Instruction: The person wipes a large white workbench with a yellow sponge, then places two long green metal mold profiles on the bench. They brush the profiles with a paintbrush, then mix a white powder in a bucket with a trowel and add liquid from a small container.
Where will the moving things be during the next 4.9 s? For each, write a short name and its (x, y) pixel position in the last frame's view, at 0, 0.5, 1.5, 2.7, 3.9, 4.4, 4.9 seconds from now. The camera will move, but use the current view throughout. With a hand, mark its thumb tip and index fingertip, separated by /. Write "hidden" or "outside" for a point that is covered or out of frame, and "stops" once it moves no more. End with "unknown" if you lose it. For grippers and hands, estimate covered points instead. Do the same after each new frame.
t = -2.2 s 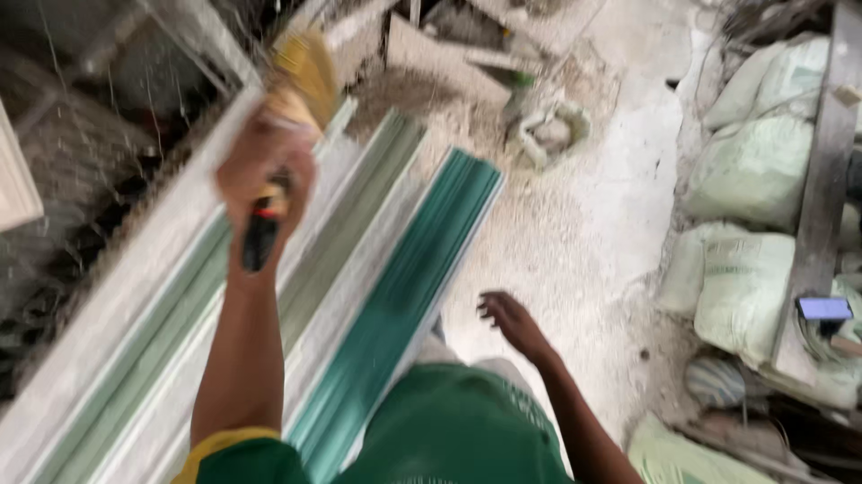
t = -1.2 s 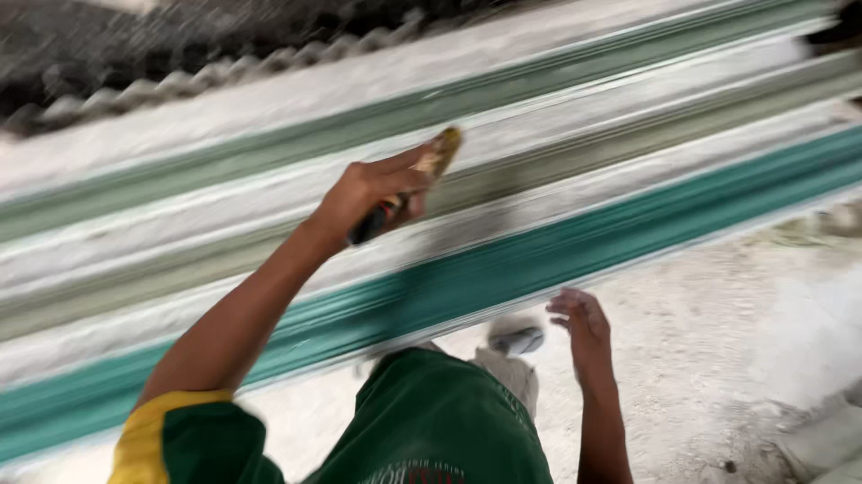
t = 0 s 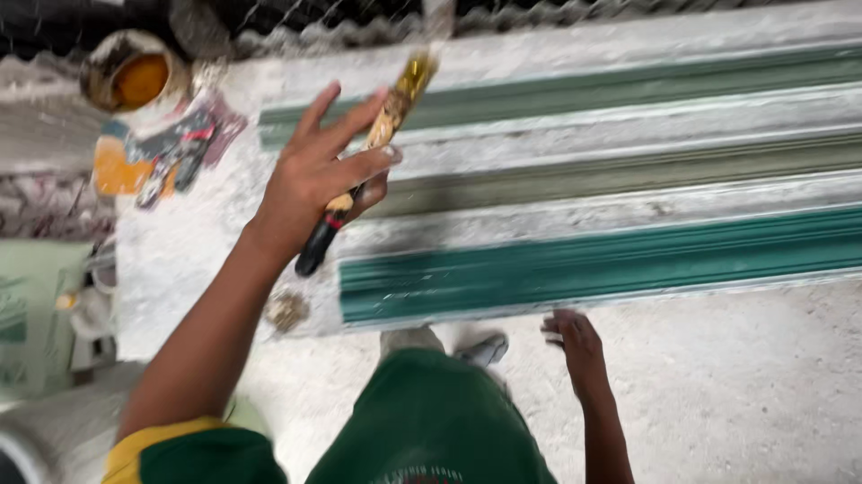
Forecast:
wide paintbrush with black-tipped wooden handle: (374, 148) (272, 74) (835, 8) outside outside outside outside
left hand: (375, 180)/(377, 170) (292, 102)/(287, 86) (787, 48)/(820, 32) outside outside outside outside
right hand: (563, 320)/(554, 310) (460, 270)/(456, 264) (740, 330)/(725, 318) outside outside outside outside

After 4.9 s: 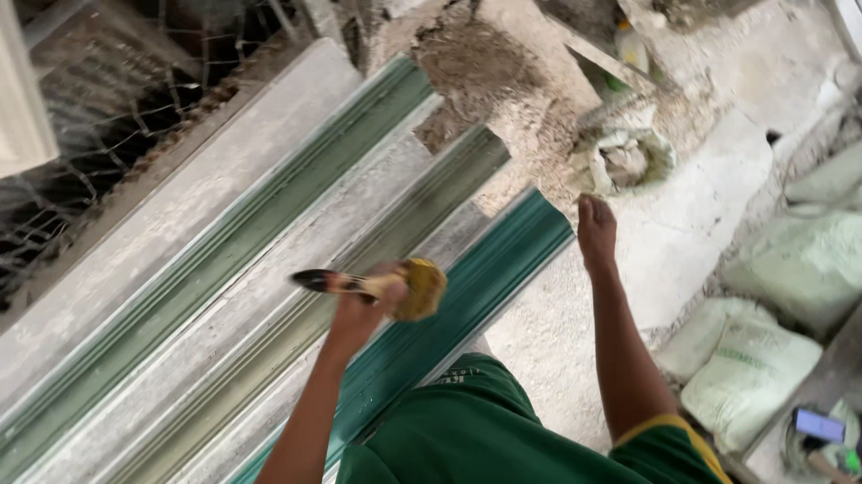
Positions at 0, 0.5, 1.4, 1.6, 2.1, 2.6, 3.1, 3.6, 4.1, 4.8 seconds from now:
wide paintbrush with black-tipped wooden handle: (377, 286) (470, 313) (568, 215) (539, 245) (447, 328) (338, 412) outside outside outside outside
left hand: (396, 285)/(395, 265) (482, 321)/(484, 307) (572, 227)/(575, 210) (544, 256)/(555, 242) (447, 339)/(459, 327) (344, 428)/(357, 405) outside outside outside outside
right hand: (580, 193)/(577, 188) (522, 335)/(517, 323) (533, 342)/(526, 330) (531, 348)/(524, 335) (471, 408)/(471, 392) outside outside outside outside outside

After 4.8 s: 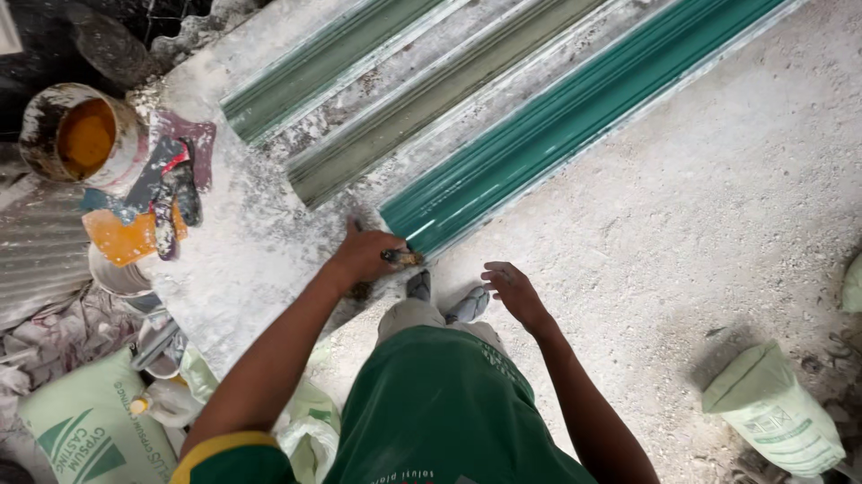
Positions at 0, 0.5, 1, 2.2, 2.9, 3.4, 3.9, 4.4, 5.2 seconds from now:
wide paintbrush with black-tipped wooden handle: (401, 257) (419, 193) (620, 53) outside outside outside outside (603, 55) (407, 205)
left hand: (397, 271)/(402, 251) (435, 192)/(431, 186) (636, 47)/(614, 57) outside outside outside outside (601, 61)/(595, 36) (406, 210)/(397, 182)
right hand: (493, 274)/(487, 269) (519, 274)/(513, 270) (685, 184)/(668, 175) outside outside outside outside outside (535, 95)/(527, 99)

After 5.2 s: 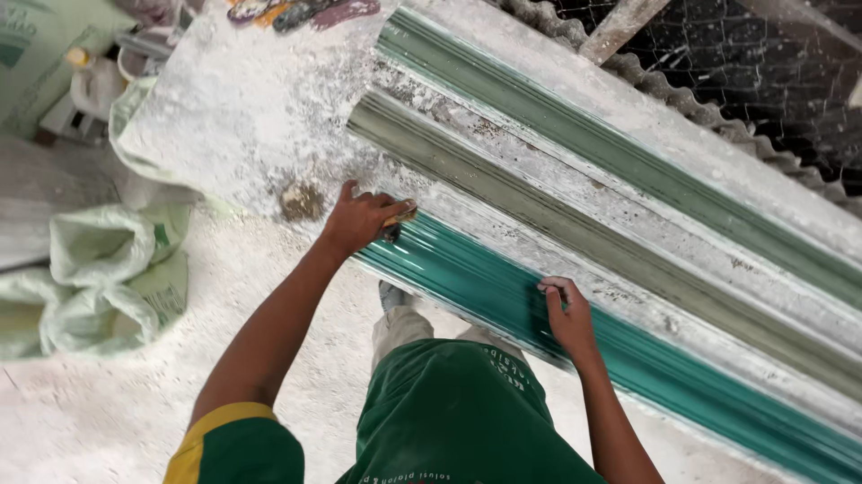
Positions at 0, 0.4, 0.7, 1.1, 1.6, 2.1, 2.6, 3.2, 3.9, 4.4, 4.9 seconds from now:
wide paintbrush with black-tipped wooden handle: (396, 222) (435, 198) (404, 177) (323, 131) (480, 219) (653, 301) (800, 371) outside outside outside outside
left hand: (391, 223)/(411, 202) (430, 202)/(455, 189) (395, 169)/(411, 171) (322, 124)/(344, 134) (469, 223)/(482, 216) (639, 303)/(654, 295) (789, 381)/(789, 362) outside outside outside outside
right hand: (553, 286)/(547, 281) (539, 301)/(539, 296) (556, 302)/(553, 297) (582, 299)/(602, 299) (573, 295)/(596, 296) (581, 322)/(593, 317) (749, 474)/(755, 464) outside outside outside outside

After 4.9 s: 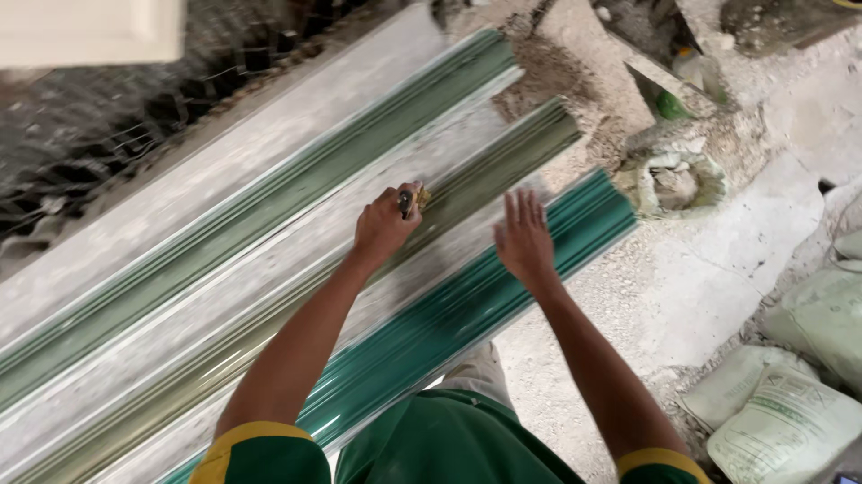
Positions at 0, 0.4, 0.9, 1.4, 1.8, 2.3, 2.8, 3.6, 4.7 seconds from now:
wide paintbrush with black-tipped wooden handle: (412, 200) (257, 305) (86, 402) outside outside outside outside (67, 438) (457, 201)
left hand: (414, 208)/(417, 185) (261, 310)/(259, 290) (100, 408)/(81, 393) outside outside outside outside (83, 445)/(74, 421) (470, 206)/(457, 187)
right hand: (491, 224)/(508, 192) (353, 350)/(361, 325) outside/(248, 457) outside outside outside outside outside (533, 265)/(532, 252)

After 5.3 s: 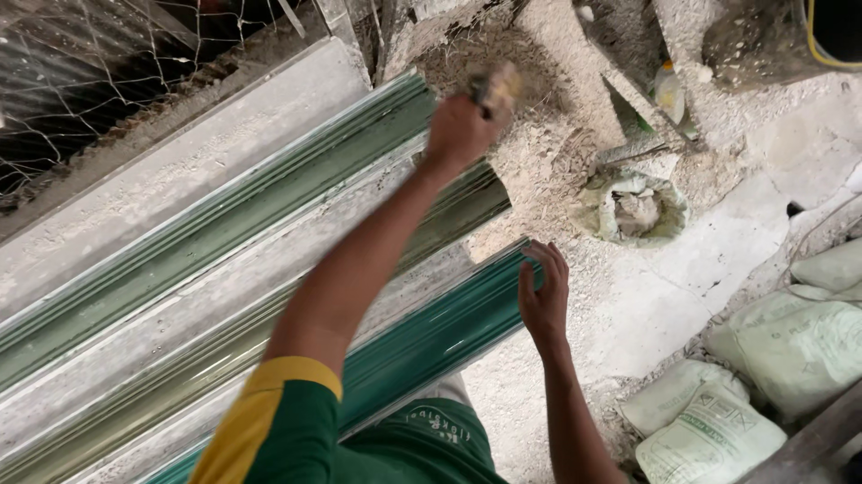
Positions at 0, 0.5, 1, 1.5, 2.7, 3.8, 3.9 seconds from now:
wide paintbrush with black-tipped wooden handle: (492, 94) (284, 196) outside outside outside outside outside
left hand: (507, 100)/(500, 85) (296, 198)/(285, 173) (10, 356)/outside outside outside outside outside
right hand: (524, 262)/(522, 249) (459, 254)/(456, 242) (241, 398)/(248, 379) outside/(29, 479) outside outside outside

